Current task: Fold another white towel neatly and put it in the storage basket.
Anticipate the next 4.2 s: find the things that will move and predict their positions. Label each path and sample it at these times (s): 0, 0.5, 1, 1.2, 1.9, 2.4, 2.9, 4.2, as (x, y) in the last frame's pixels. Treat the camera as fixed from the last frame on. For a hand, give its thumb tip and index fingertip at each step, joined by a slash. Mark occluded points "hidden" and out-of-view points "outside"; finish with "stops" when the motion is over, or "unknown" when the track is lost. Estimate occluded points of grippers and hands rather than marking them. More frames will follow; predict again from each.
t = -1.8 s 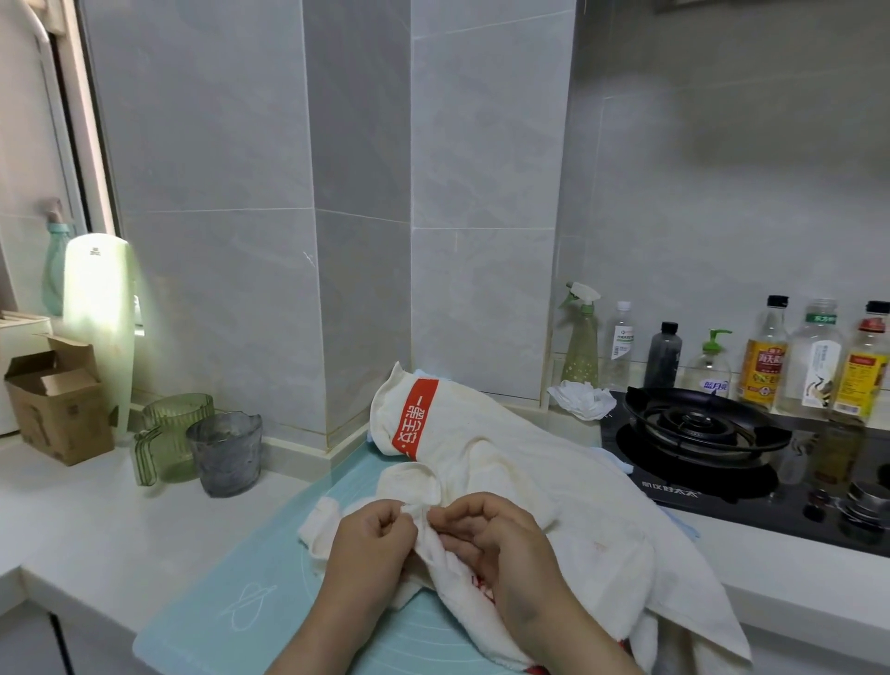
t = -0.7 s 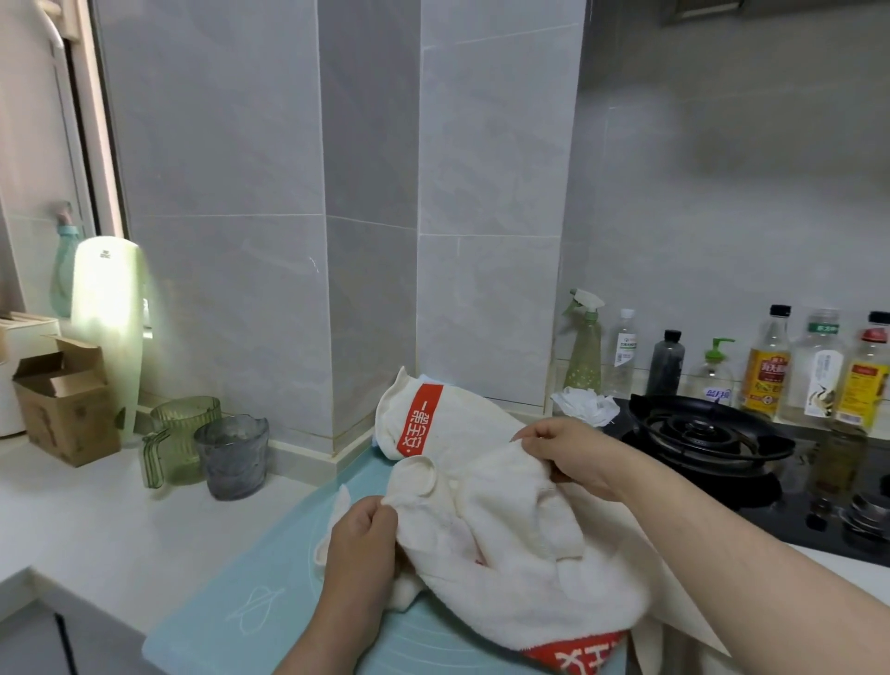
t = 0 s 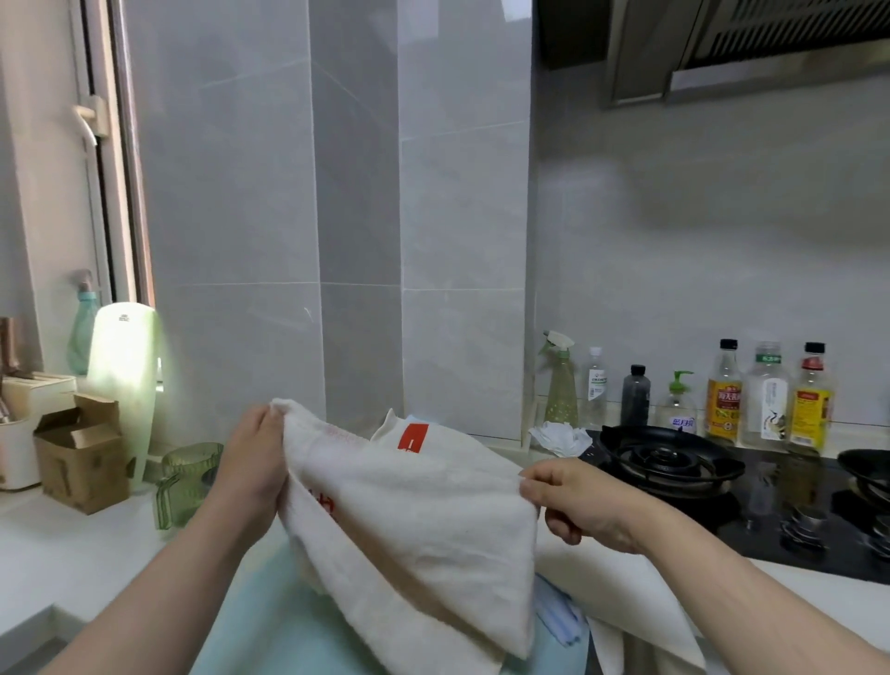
white towel with red lettering: (417, 536) (359, 509) (365, 476) (335, 482) (361, 452) (380, 448) (388, 440) (402, 511)
left hand: (276, 408)/(295, 422) (269, 310)/(291, 332) (252, 247)/(279, 259) (282, 256)/(303, 263) (247, 254)/(278, 262) (235, 272)/(267, 283) (241, 279)/(259, 263) (292, 392)/(299, 395)
right hand: (519, 488)/(514, 502) (455, 579)/(421, 541) (468, 592)/(448, 590) (416, 528)/(415, 468) (460, 454)/(445, 426) (499, 410)/(490, 413) (541, 321)/(545, 335) (519, 407)/(512, 409)

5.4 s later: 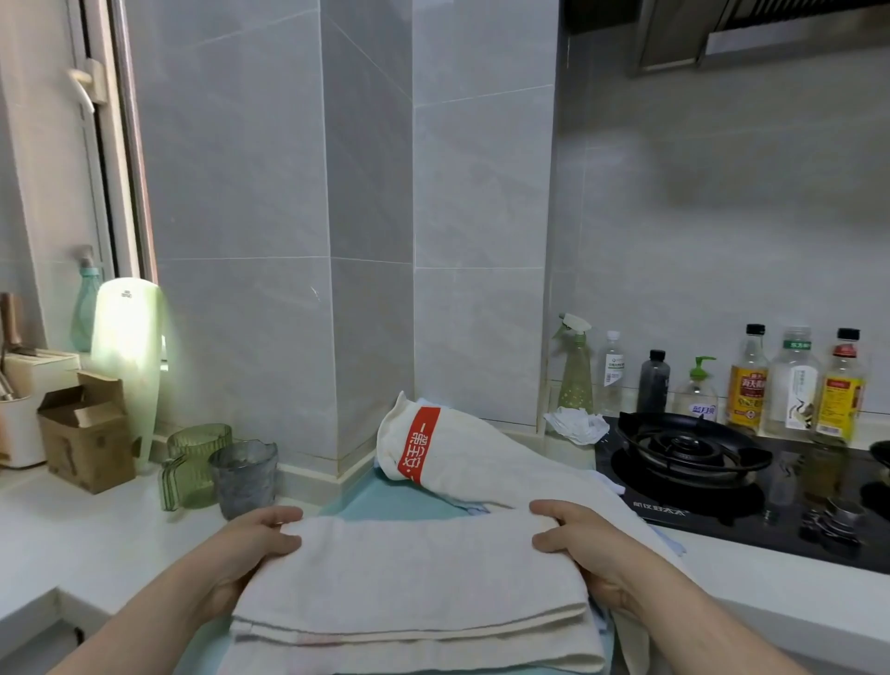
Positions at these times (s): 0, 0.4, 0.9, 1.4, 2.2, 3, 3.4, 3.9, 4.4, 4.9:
white towel with red lettering: (417, 585) (418, 584) (423, 604) (437, 605) (432, 609) (454, 589) (427, 595) (407, 606) (392, 593) (374, 598)
left hand: (294, 550)/(303, 522) (291, 578)/(305, 530) (272, 632)/(291, 549) (353, 571)/(346, 508) (422, 655)/(405, 548) (506, 659)/(466, 545) (403, 498)/(426, 525) (401, 518)/(414, 543) (380, 543)/(383, 537) (321, 567)/(327, 558)
right hand: (532, 549)/(524, 509) (555, 570)/(536, 517) (584, 634)/(541, 544) (561, 575)/(546, 532) (556, 596)/(526, 524) (568, 543)/(531, 471) (487, 491)/(476, 439) (414, 519)/(416, 493) (453, 638)/(437, 539) (434, 649)/(409, 583)

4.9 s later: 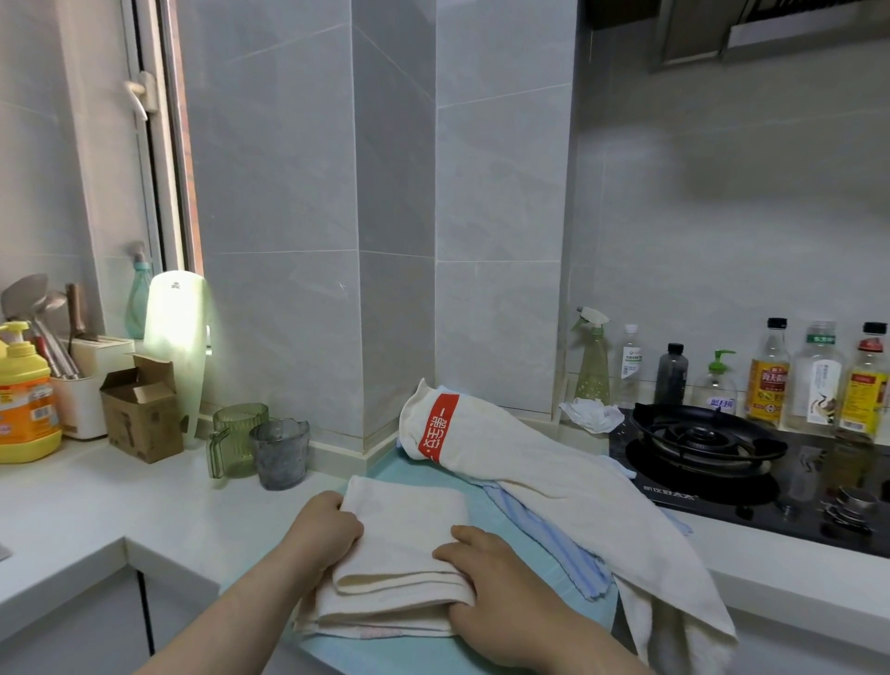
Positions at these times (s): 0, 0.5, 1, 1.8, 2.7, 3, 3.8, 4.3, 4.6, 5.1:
white towel with red lettering: (396, 554) (387, 557) (397, 556) (390, 561) (427, 508) (460, 551) (458, 557) (455, 574) (455, 584) (453, 587)
left hand: (349, 527)/(355, 520) (331, 530)/(341, 499) (363, 601)/(367, 584) (383, 515)/(388, 517) (415, 448)/(422, 443) (413, 520)/(419, 519) (398, 532)/(410, 516) (373, 571)/(397, 545) (413, 533)/(388, 550) (397, 578)/(399, 560)
right hand: (450, 596)/(428, 541) (444, 609)/(408, 545) (444, 589)/(444, 579) (440, 541)/(473, 573) (485, 515)/(489, 494) (514, 507)/(507, 505) (506, 536)/(492, 507) (522, 565)/(508, 546) (497, 545)/(507, 564) (498, 577)/(492, 568)

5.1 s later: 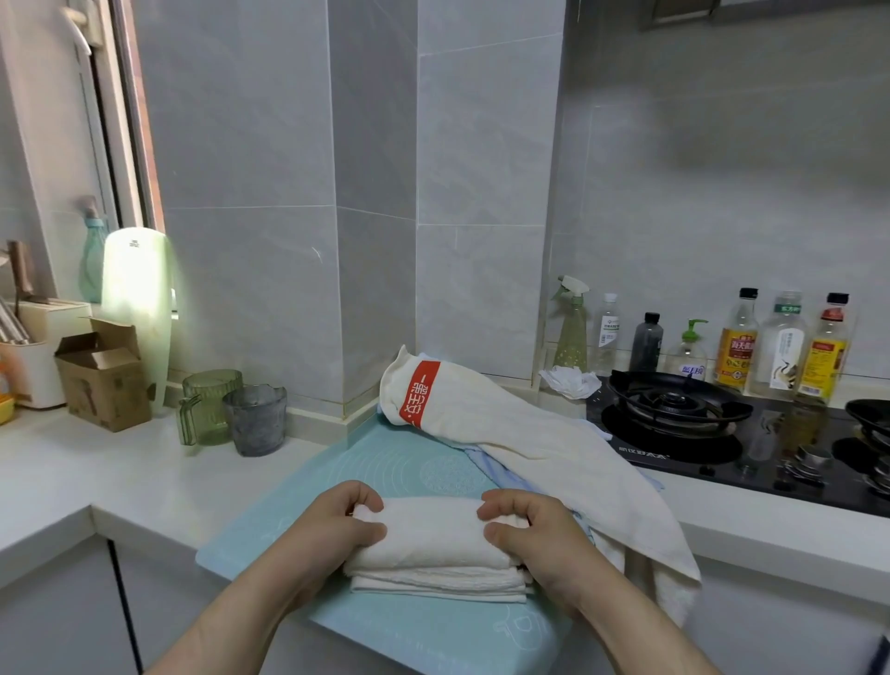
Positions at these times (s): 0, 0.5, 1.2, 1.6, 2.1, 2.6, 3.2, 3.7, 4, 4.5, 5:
white towel with red lettering: (437, 543) (438, 546) (445, 521) (449, 495) (450, 479) (460, 384) (547, 251) (668, 230) (775, 212) outside outside
left hand: (380, 536)/(382, 519) (387, 547)/(387, 484) (389, 510)/(393, 485) (395, 483)/(399, 466) (403, 485)/(396, 467) (399, 399)/(405, 372) (488, 261)/(492, 234) (595, 246)/(605, 221) (719, 190)/(700, 202) outside outside
right hand: (481, 532)/(475, 524) (483, 558)/(489, 500) (503, 525)/(499, 486) (496, 490)/(490, 472) (496, 493)/(490, 453) (510, 394)/(504, 358) (610, 265)/(601, 229) (741, 243)/(736, 193) (851, 241)/(840, 201) outside outside

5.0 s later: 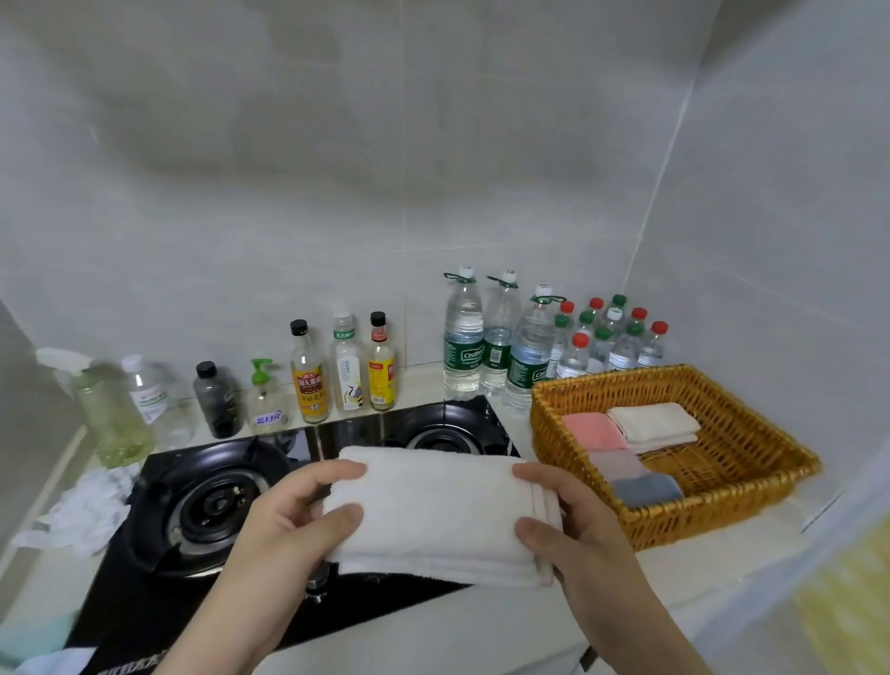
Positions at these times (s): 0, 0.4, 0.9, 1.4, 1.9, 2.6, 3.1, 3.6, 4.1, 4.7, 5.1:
white towel with red lettering: (441, 514) (533, 460) (612, 419) (667, 406) (726, 406) (708, 420) (694, 440) (683, 452) (676, 453) (672, 456) (667, 457)
left hand: (358, 520)/(361, 466) (481, 451)/(478, 418) (558, 408)/(568, 387) (643, 386)/(625, 372) (687, 394)/(687, 381) (682, 419)/(664, 391) (672, 448)/(664, 417) (674, 446)/(658, 437) (668, 442)/(651, 431) (664, 457)/(651, 439) (666, 442)/(626, 437)
right hand: (515, 531)/(510, 481) (597, 479)/(598, 439) (674, 421)/(672, 393) (721, 415)/(723, 386) (786, 401)/(786, 377) (759, 405)/(748, 380) (741, 422)/(721, 396) (723, 432)/(700, 415) (717, 433)/(692, 419) (706, 425)/(689, 413) (675, 417)/(667, 396)

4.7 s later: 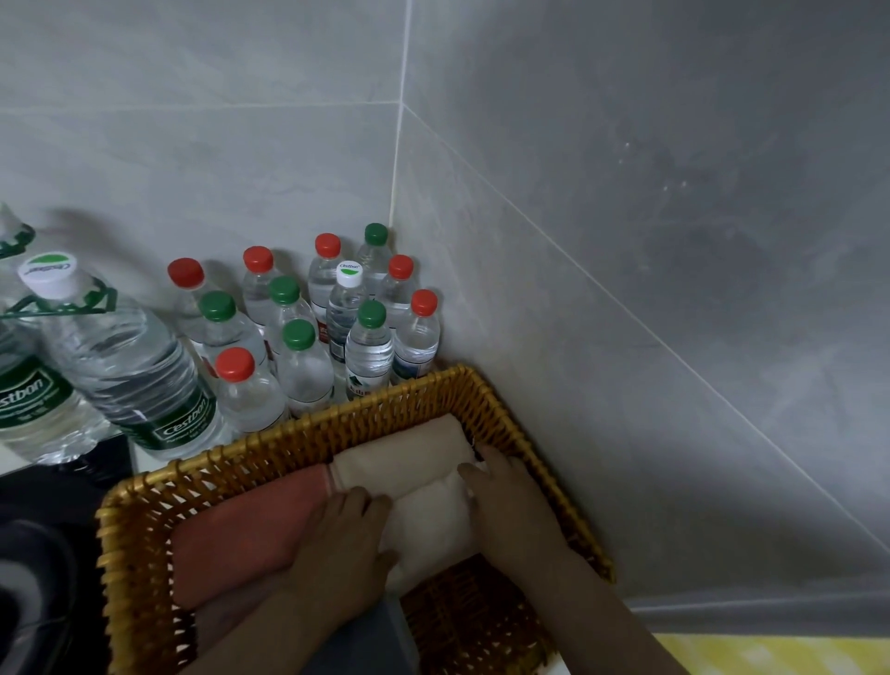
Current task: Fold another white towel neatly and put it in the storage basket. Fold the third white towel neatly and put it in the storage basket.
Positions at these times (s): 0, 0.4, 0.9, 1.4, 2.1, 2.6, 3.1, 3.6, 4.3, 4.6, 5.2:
left hand: (398, 560)/(393, 509) (407, 528)/(363, 497) (414, 532)/(365, 488) (422, 566)/(355, 504) (416, 556)/(354, 510) (398, 590)/(357, 541) (401, 581)/(361, 518) (358, 525)/(361, 501) (258, 605)/(264, 590) outside outside
right hand: (473, 489)/(455, 457) (421, 490)/(426, 430) (419, 498)/(437, 439) (420, 495)/(422, 435) (416, 490)/(422, 441) (441, 522)/(440, 472) (442, 523)/(441, 475) (459, 487)/(448, 468) (462, 504)/(444, 486) (462, 557)/(438, 539) outside

